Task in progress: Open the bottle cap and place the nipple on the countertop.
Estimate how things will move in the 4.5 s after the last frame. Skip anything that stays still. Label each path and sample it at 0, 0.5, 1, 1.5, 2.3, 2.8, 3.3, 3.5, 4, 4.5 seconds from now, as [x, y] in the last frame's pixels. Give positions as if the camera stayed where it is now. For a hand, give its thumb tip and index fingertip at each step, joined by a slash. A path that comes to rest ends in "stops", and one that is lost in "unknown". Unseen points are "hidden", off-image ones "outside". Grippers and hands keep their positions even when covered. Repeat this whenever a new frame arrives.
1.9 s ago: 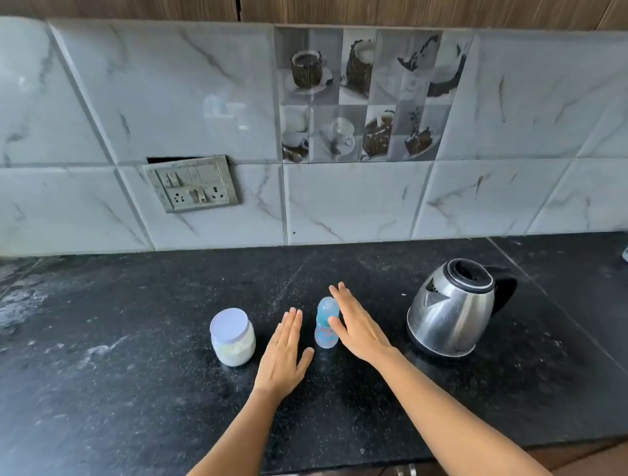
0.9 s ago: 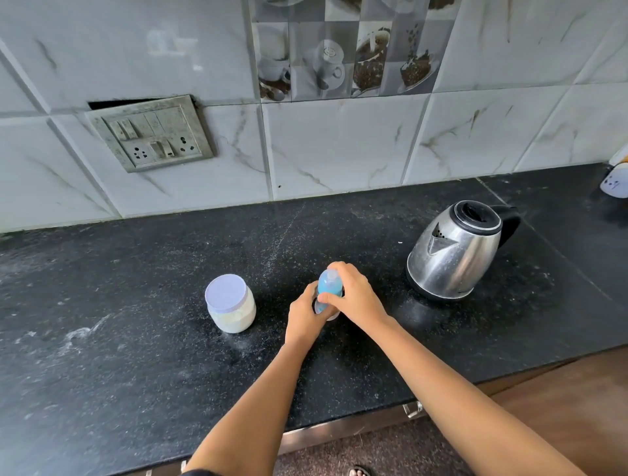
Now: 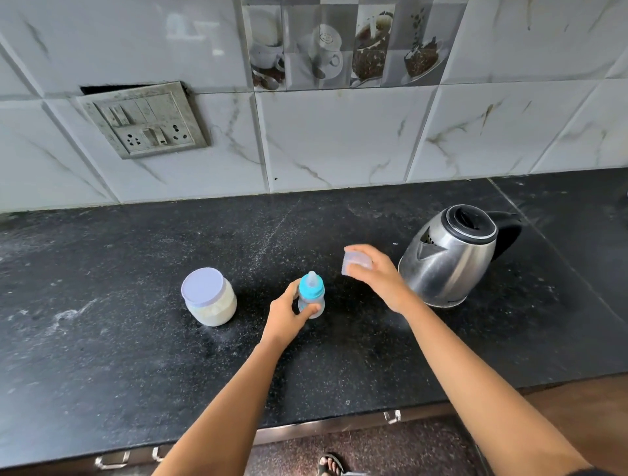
clear bottle cap: [356, 263] [371, 312] stops
bottle nipple with blue ring: [311, 285] [311, 285] [314, 286] [311, 287] [313, 286] [314, 285] [343, 252] [379, 264] [389, 296] [372, 306]
left hand: [318, 305]/[308, 277] [319, 306]/[308, 280] [320, 306]/[309, 280] [318, 307]/[309, 280] [320, 307]/[311, 283] [320, 307]/[310, 283] [321, 308]/[311, 284] [319, 311]/[295, 280] [355, 338]/[336, 316] [367, 326]/[359, 302]
right hand: [347, 269]/[345, 249] [361, 330]/[372, 301] [310, 304]/[314, 272] [310, 300]/[304, 275] [308, 298]/[313, 263] [306, 303]/[306, 266] [337, 260]/[334, 252] [371, 269]/[363, 262] [378, 314]/[381, 277] [363, 327]/[364, 298]

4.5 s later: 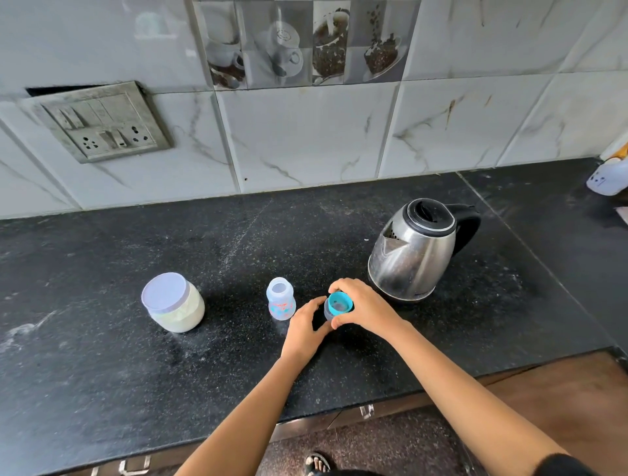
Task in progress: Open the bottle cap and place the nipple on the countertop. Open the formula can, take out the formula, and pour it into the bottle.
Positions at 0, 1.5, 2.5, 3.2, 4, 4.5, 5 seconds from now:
lavender jar lid: [165, 292] [165, 292] [161, 292] [166, 295] [158, 295] [207, 256] [205, 278]
left hand: [336, 323]/[328, 299] [257, 332]/[245, 316] [182, 318]/[154, 285] [180, 322]/[166, 285] [184, 323]/[167, 285] [179, 323]/[161, 277] [170, 310]/[160, 278]
right hand: [330, 325]/[331, 295] [267, 285]/[265, 269] [145, 311]/[164, 271] [165, 315]/[151, 285] [165, 306]/[142, 290] [203, 271]/[217, 247] [199, 264]/[204, 254]

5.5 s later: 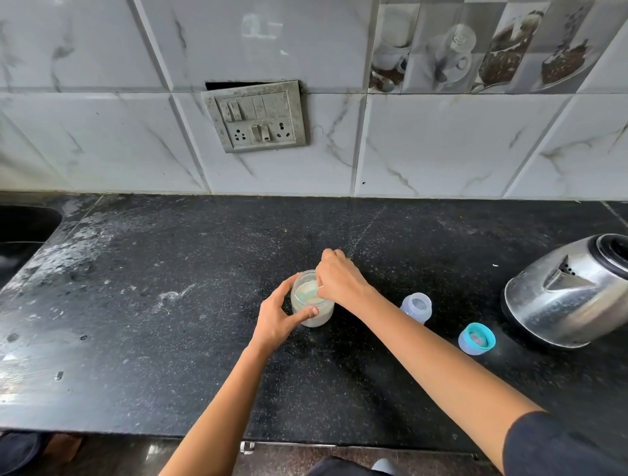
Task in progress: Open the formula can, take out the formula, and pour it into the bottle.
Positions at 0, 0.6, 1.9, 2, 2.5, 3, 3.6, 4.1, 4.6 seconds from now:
light blue measuring scoop: [309, 294] hidden [316, 283] [315, 283] [321, 287] [342, 272] [439, 284] [440, 300] [442, 305]
left hand: [319, 308]/[304, 275] [326, 312]/[306, 276] [329, 309]/[313, 276] [326, 310]/[311, 277] [322, 311]/[304, 280] [329, 302]/[297, 264] [419, 327]/[390, 279] [432, 329]/[421, 300] [438, 332]/[428, 301]
right hand: [321, 277]/[321, 271] [317, 288]/[320, 294] [330, 269]/[329, 274] [332, 271]/[332, 274] [341, 281]/[339, 285] [365, 269]/[363, 270] [470, 284]/[466, 285] [472, 301]/[468, 302] [466, 297]/[461, 299]

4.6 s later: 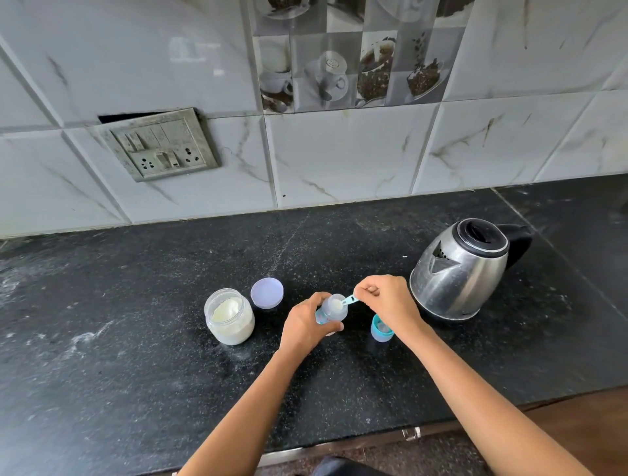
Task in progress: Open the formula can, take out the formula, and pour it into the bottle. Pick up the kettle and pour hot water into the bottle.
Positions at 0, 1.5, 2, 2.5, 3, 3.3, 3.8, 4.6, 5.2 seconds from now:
clear baby bottle: [331, 312] [323, 312] [323, 312] [323, 312] [323, 312] [323, 312] [324, 309] [338, 305] [350, 291]
light blue measuring scoop: [346, 301] [335, 281] [248, 289] [232, 308] [224, 311] stops
steel electric kettle: [461, 269] [461, 269] [461, 269] [461, 269] [461, 269] [461, 269] [461, 269] [448, 278] [430, 273]
left hand: [342, 327]/[333, 299] [328, 319]/[304, 290] [234, 323]/[189, 295] [231, 326]/[206, 298] [285, 309]/[246, 273] [331, 320]/[289, 288] [347, 316]/[322, 297] [355, 313]/[339, 291] [368, 301]/[356, 278]
right hand: [359, 291]/[356, 293] [356, 277]/[354, 273] [259, 281]/[258, 279] [228, 298]/[227, 296] [311, 264]/[313, 256] [394, 250]/[394, 246] [519, 224]/[515, 222] [509, 234]/[511, 260] [464, 218]/[471, 241]

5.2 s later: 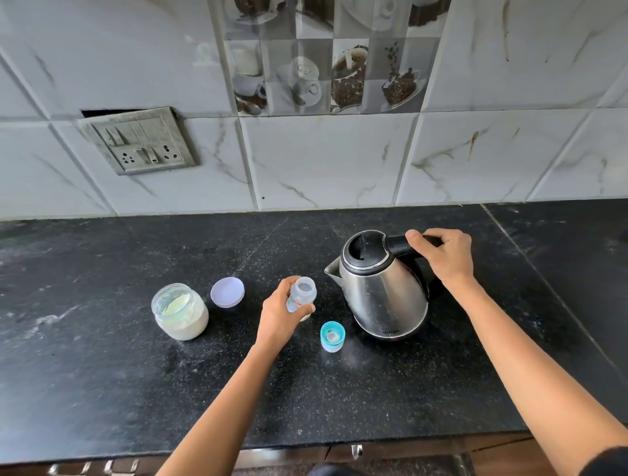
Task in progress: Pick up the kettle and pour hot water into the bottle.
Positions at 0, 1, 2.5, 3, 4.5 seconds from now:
clear baby bottle: [301, 296] [292, 298] [283, 305] stops
steel electric kettle: [383, 285] [363, 285] [358, 287] stops
left hand: [314, 309]/[304, 283] [302, 313]/[295, 285] [293, 322]/[284, 293] stops
right hand: [409, 229]/[421, 255] [357, 230]/[384, 245] [343, 236]/[377, 249] [343, 237]/[377, 250] [336, 238]/[370, 249]

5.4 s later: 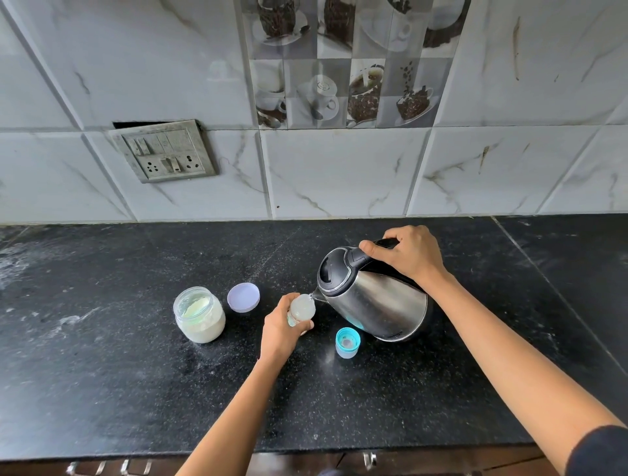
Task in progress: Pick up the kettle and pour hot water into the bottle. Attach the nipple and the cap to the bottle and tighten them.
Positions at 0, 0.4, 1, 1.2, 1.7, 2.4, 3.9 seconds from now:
clear baby bottle: [300, 312] [312, 310] [313, 313] [313, 314] [302, 322] [286, 324] [282, 326]
bottle nipple with blue ring: [347, 340] [347, 340] [347, 340] [347, 340] [347, 340] [348, 341] [283, 309]
steel electric kettle: [374, 294] [383, 293] [411, 295] stops
left hand: [314, 326]/[302, 298] [324, 321]/[313, 297] [324, 322]/[312, 297] [324, 324]/[313, 299] [313, 332]/[300, 307] [297, 336]/[278, 308] [287, 335]/[282, 309]
right hand: [363, 244]/[397, 257] [387, 239]/[414, 258] [459, 243]/[452, 263] [470, 251]/[459, 269] [463, 250]/[465, 250] [341, 353]/[337, 329] [284, 323]/[279, 297]

